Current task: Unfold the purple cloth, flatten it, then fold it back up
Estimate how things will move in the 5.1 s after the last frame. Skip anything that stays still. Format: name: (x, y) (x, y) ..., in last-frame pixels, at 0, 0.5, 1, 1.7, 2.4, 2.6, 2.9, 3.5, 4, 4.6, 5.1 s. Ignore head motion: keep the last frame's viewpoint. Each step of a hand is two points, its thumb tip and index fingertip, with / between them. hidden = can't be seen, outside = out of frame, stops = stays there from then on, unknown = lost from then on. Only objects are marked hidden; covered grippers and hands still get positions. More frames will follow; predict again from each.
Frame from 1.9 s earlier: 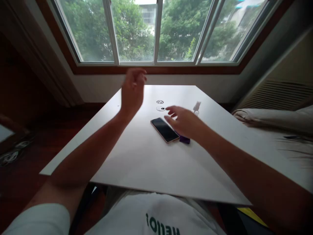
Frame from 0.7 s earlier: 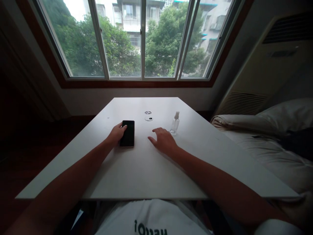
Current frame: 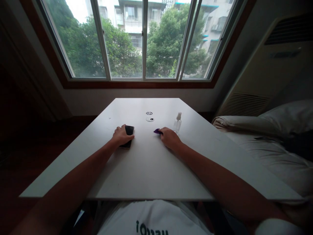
black smartphone: (127, 136) (131, 134) (122, 131) stops
purple cloth: (158, 132) (158, 131) (150, 134) (140, 144) (141, 144) (142, 142) (146, 138) (144, 136) (143, 147) (143, 143) (143, 143)
left hand: (134, 136)/(125, 125) (136, 133)/(128, 125) (146, 130)/(145, 124) (140, 137)/(140, 137) (143, 142)/(143, 140) (142, 138)/(142, 138) (139, 132)/(138, 134) (139, 143)/(140, 142) (138, 154)/(138, 156) (141, 139)/(137, 143) (140, 141)/(135, 145)
right hand: (162, 134)/(158, 130) (161, 133)/(161, 132) (153, 127)/(153, 124) (147, 143)/(144, 137) (145, 141)/(143, 141) (147, 135)/(147, 136) (153, 127)/(153, 129) (155, 141)/(150, 136) (154, 163)/(155, 158) (143, 156)/(148, 149) (147, 154)/(149, 152)

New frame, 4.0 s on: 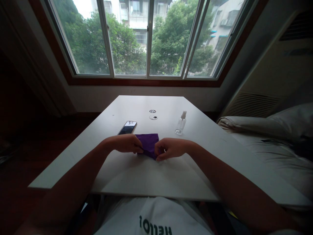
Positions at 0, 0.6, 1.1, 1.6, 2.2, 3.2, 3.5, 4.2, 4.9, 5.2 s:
left hand: (142, 152)/(141, 154) (145, 137)/(141, 141) (144, 139)/(139, 143) (142, 135)/(138, 139) (143, 134)/(142, 134) (143, 142)/(141, 144) (140, 151)/(137, 154) (142, 137)/(142, 135) (141, 127)/(142, 128) (141, 138)/(141, 139)
right hand: (159, 161)/(159, 157) (147, 154)/(152, 147) (151, 153)/(152, 150) (156, 139)/(155, 140) (155, 135)/(157, 135) (159, 141)/(157, 140) (157, 151)/(157, 151) (155, 136)/(155, 137) (159, 125)/(159, 127) (158, 135)/(158, 137)

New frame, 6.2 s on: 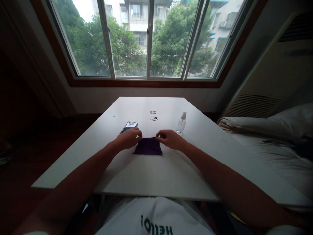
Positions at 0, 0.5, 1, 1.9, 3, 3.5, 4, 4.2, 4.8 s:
purple cloth: (148, 146) (151, 146) (149, 138) (151, 145) (151, 141) (150, 142) (152, 142) (152, 143) (161, 129)
left hand: (143, 138)/(142, 139) (141, 153)/(141, 154) (142, 134)/(141, 135) (140, 147)/(142, 146) (149, 145)/(150, 142) (154, 140)/(153, 141) (150, 143)/(151, 136) (151, 141)/(150, 141) (137, 138)/(130, 132)
right hand: (157, 138)/(157, 139) (161, 153)/(161, 152) (158, 135)/(159, 136) (160, 150)/(161, 150) (157, 143)/(153, 141) (156, 132)/(155, 129) (153, 138)/(152, 136) (152, 141)/(151, 137) (158, 131)/(161, 128)

